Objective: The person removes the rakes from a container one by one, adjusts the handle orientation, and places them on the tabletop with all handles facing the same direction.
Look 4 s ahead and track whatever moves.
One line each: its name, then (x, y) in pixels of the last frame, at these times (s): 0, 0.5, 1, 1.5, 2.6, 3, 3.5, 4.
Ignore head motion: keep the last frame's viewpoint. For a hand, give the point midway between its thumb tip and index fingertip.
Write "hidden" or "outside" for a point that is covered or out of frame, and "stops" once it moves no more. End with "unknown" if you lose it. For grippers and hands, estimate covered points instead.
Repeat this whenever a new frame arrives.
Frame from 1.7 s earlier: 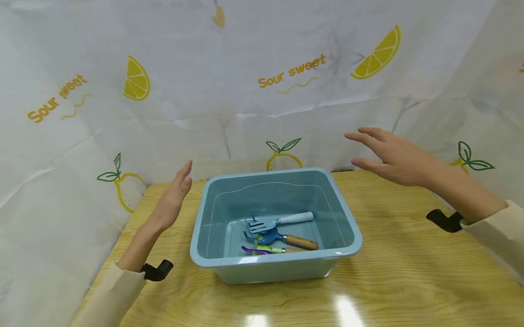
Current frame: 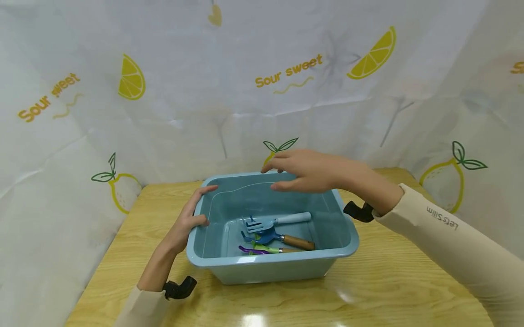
right hand: (272, 183) (261, 193) (260, 199) (262, 204) (271, 214) (275, 215) (279, 221) (286, 227)

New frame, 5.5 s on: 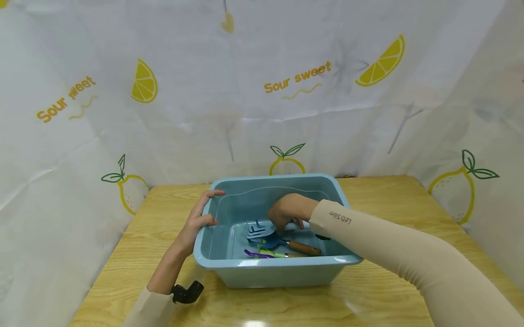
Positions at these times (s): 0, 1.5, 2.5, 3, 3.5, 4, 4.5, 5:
light blue plastic rake: (280, 226) (280, 218) (279, 214) (281, 210) (283, 205) (289, 199) (294, 191) (297, 188)
right hand: (291, 233) (289, 224) (285, 223) (287, 218) (290, 213) (294, 207) (301, 199) (303, 194)

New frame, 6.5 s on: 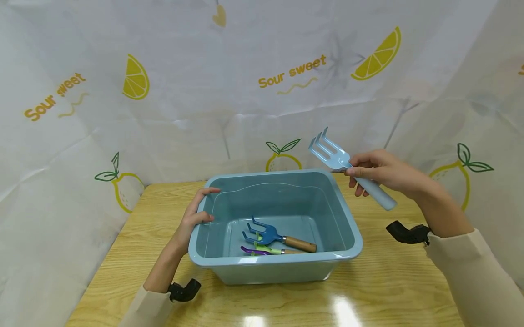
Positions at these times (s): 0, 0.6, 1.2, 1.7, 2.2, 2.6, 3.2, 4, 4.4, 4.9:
light blue plastic rake: (353, 170) (369, 172) (371, 173) (374, 176) (368, 184) (359, 189) (353, 196) (354, 203) stops
right hand: (355, 175) (369, 175) (371, 173) (373, 177) (368, 184) (361, 189) (357, 194) (354, 204) stops

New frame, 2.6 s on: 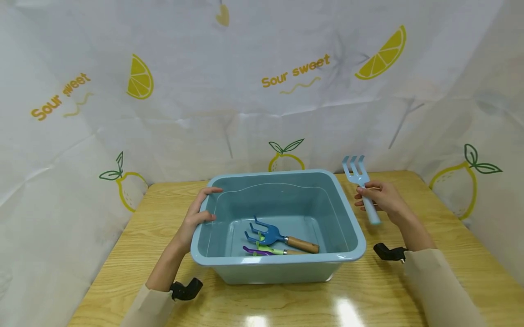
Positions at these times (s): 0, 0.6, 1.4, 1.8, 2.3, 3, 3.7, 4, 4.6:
light blue plastic rake: (363, 190) (357, 197) (357, 204) stops
right hand: (364, 190) (361, 195) (358, 205) (358, 206) (360, 205) (364, 206) (368, 189) (369, 181) (369, 175)

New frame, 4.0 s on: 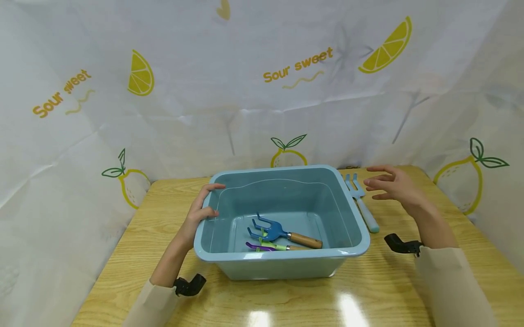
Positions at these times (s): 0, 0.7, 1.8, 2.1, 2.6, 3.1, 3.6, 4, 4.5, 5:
right hand: (373, 176) (373, 171) (321, 153) (297, 159) (275, 180) (271, 200) (276, 218) (286, 230) (299, 240) (300, 240)

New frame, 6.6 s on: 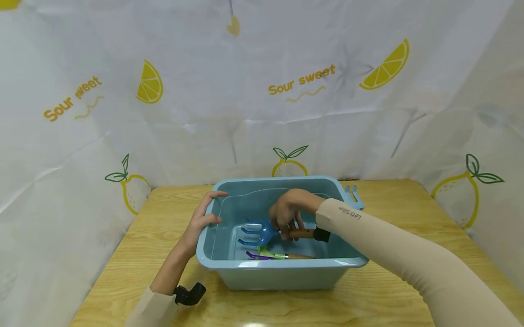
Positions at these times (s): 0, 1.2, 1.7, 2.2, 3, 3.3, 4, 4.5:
dark blue rake with wooden handle: (282, 233) (274, 210) (268, 201) (266, 186) (293, 164) (316, 151) (364, 150) (381, 165)
right hand: (289, 239) (286, 215) (279, 211) (277, 198) (302, 178) (320, 166) (367, 161) (384, 176)

